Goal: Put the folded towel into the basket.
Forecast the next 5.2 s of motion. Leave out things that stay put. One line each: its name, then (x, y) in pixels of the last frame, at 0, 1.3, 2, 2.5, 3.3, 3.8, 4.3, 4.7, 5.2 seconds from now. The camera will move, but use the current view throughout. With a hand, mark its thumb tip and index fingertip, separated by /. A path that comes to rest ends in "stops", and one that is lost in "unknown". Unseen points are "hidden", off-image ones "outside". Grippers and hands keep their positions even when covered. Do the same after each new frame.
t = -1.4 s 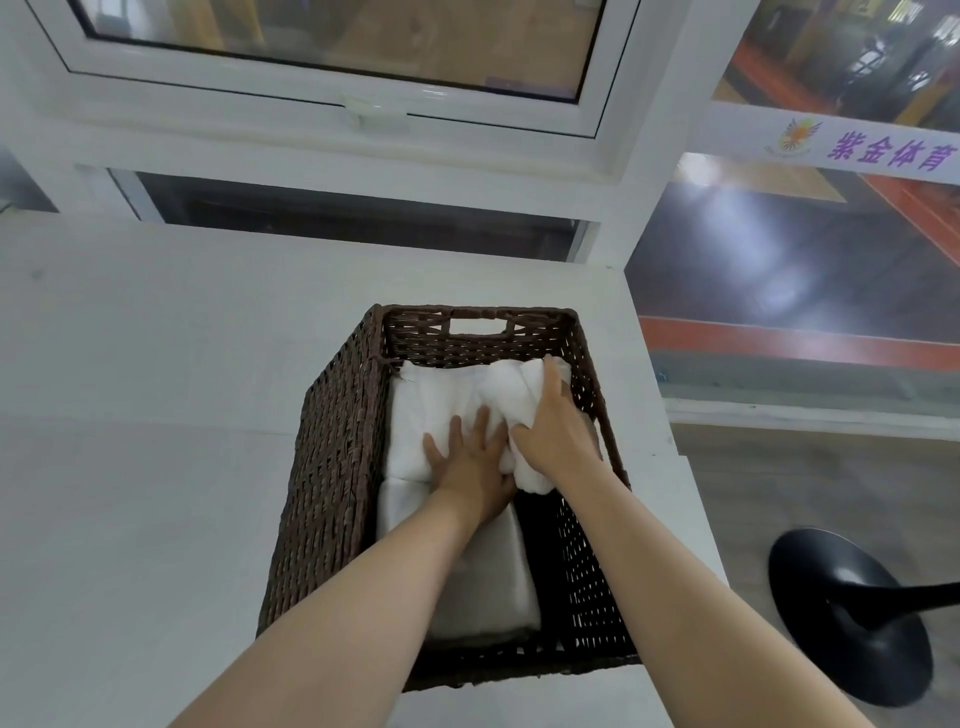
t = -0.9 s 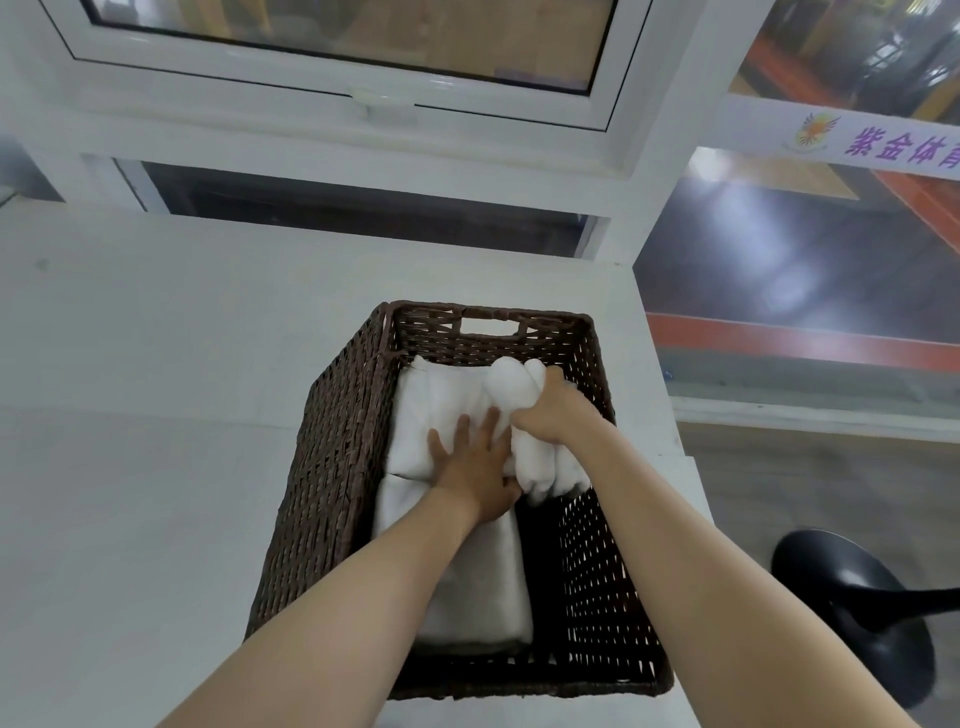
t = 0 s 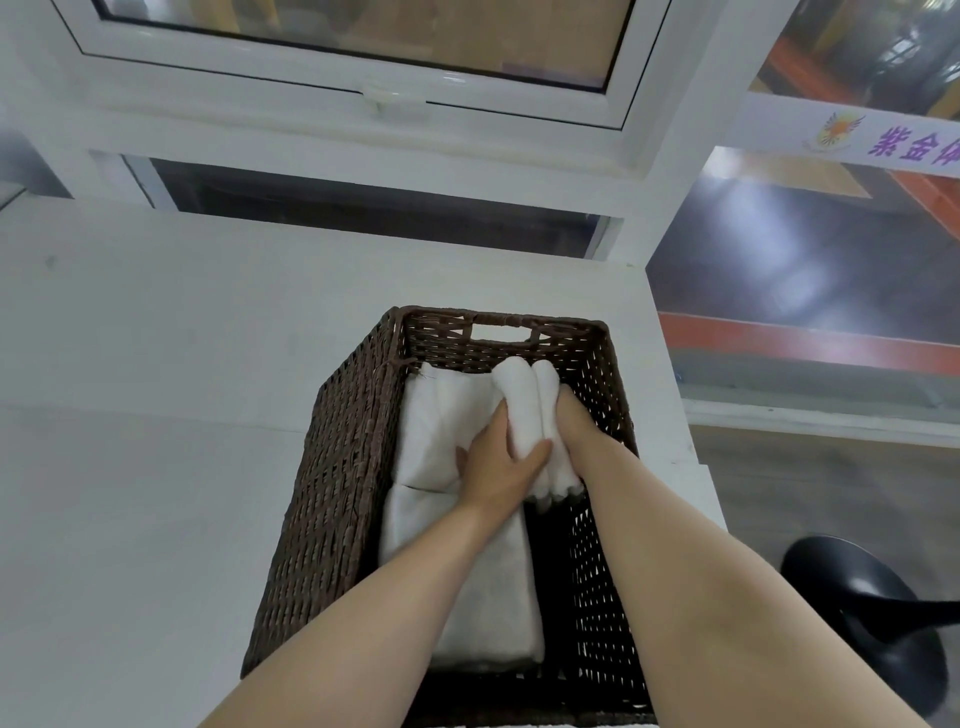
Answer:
left hand: (551, 436)/(526, 395) (544, 497)/(507, 425) (540, 500)/(511, 424) (510, 488)/(496, 419) outside outside outside outside outside
right hand: (536, 376)/(530, 399) (534, 388)/(567, 371) (545, 469)/(557, 393) (522, 475)/(552, 410) outside/(1, 624) outside outside outside outside/(34, 627)

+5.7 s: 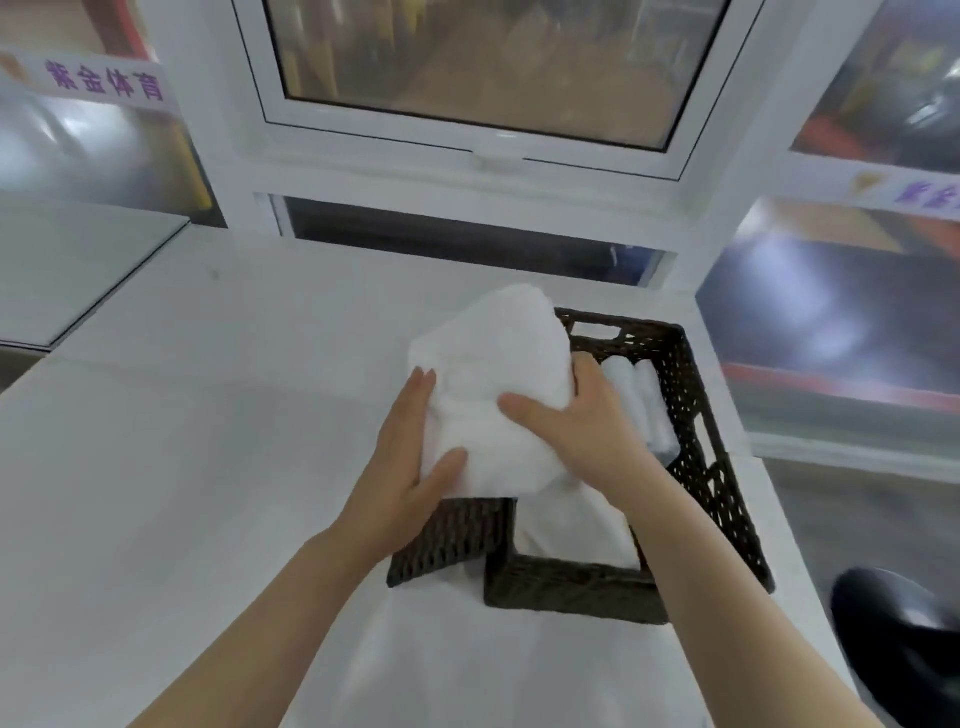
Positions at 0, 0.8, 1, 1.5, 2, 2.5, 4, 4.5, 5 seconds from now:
folded white towel: (492, 390) (730, 456) (723, 456) (714, 477) (698, 484) (688, 486) (684, 502) (717, 508) (710, 524)
left hand: (461, 446)/(428, 372) (674, 499)/(659, 487) (676, 514)/(657, 471) (684, 505)/(657, 470) (676, 568)/(667, 534) (638, 554)/(640, 524) (641, 508)/(630, 451) (621, 514)/(625, 465) (525, 476)/(550, 431)
right hand: (499, 392)/(544, 369) (693, 453)/(741, 445) (686, 458)/(730, 447) (680, 467)/(718, 456) (665, 476)/(697, 456) (657, 475)/(688, 451) (660, 509)/(691, 493) (687, 498)/(697, 457) (747, 549)/(719, 477)

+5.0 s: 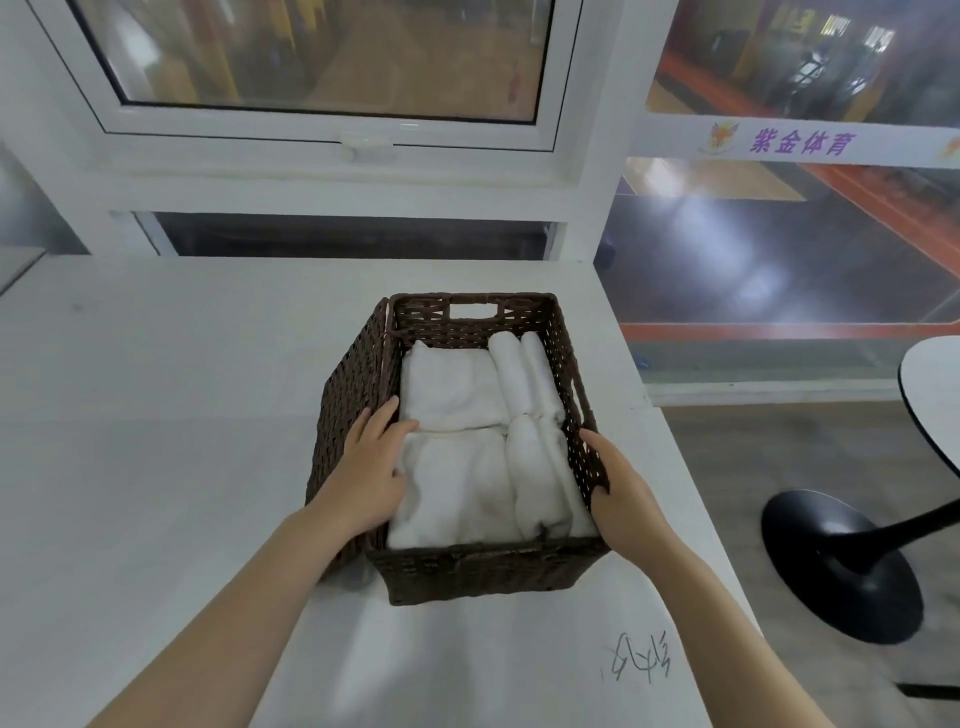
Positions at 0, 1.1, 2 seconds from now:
brown wicker basket with lid: (480, 453) (426, 448) (446, 430)
left hand: (392, 465)/(416, 415) (298, 517)/(303, 512) (349, 513)/(411, 471)
right hand: (608, 495)/(580, 431) (563, 470)/(555, 404) (592, 435)/(564, 433)

